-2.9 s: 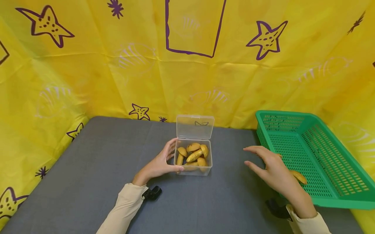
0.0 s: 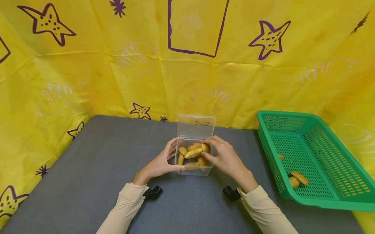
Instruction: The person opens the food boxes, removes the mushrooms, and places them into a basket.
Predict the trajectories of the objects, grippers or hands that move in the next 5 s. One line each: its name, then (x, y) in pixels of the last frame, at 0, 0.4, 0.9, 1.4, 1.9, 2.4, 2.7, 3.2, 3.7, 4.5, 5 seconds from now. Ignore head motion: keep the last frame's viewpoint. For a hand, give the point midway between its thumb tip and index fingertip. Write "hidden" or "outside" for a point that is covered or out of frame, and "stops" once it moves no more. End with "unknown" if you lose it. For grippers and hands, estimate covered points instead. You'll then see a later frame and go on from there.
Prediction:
slender yellow mushroom: (197, 151) (204, 148) (207, 149) (206, 151) (213, 148) (231, 147) (246, 148) (267, 153) (282, 155) (301, 162) (299, 168)
right hand: (200, 148) (207, 145) (210, 146) (206, 150) (212, 148) (232, 147) (248, 148) (269, 152) (285, 156) (305, 162) (298, 168)

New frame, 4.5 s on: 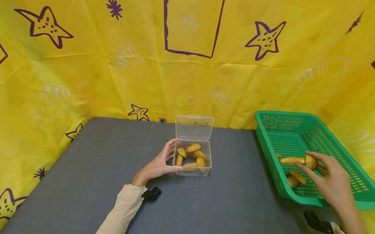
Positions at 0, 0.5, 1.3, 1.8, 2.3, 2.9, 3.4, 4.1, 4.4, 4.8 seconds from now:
slender yellow mushroom: (299, 161) (296, 167) (289, 168) (285, 167) stops
right hand: (303, 161) (296, 167) (287, 170) (286, 170) (285, 163) (277, 166) (267, 165) (244, 162) (237, 160) (225, 157)

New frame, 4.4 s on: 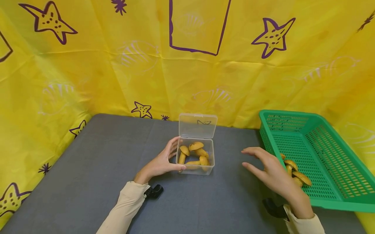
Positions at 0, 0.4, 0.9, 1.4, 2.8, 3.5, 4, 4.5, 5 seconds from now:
wide-capped yellow-brown mushroom: (199, 150) (199, 150) (199, 150) (199, 150) (197, 149) (197, 149) (195, 146) (191, 155) (193, 155)
right hand: (241, 160) (229, 156) (212, 152) (204, 150) (192, 151) (193, 148) (191, 141) (188, 150) (185, 155)

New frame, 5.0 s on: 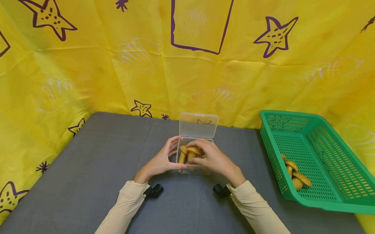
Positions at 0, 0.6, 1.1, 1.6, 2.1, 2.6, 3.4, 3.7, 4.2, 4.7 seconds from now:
wide-capped yellow-brown mushroom: (193, 155) (199, 149) (212, 144) (235, 146) (264, 152) (287, 156) (312, 162) (315, 167) (310, 178) (308, 179)
right hand: (186, 154) (193, 148) (207, 144) (232, 145) (263, 150) (287, 155) (317, 159) (318, 165) (310, 174) (307, 174)

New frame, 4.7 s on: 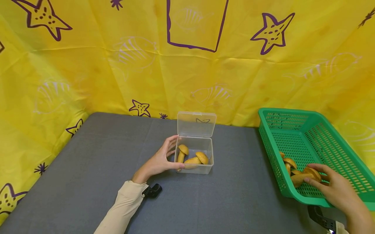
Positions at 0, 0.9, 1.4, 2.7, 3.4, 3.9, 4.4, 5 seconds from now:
wide-capped yellow-brown mushroom: (305, 177) (297, 173) stops
right hand: (306, 172) (307, 170) (302, 171) (262, 170) (223, 169) (208, 161) (196, 154) (185, 150)

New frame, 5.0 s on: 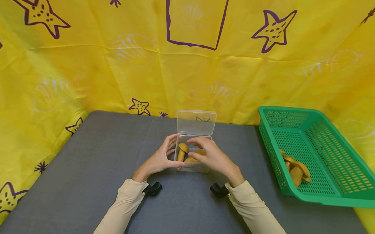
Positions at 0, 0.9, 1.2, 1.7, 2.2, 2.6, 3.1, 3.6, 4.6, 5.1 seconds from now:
thick-stemmed yellow mushroom: (182, 152) (182, 153) (182, 153) (182, 154) (183, 153) (185, 153) (185, 154) (189, 151) (225, 137) (247, 129)
right hand: (185, 149) (178, 150) (179, 152) (179, 152) (178, 154) (179, 154) (180, 155) (184, 151) (224, 136) (249, 128)

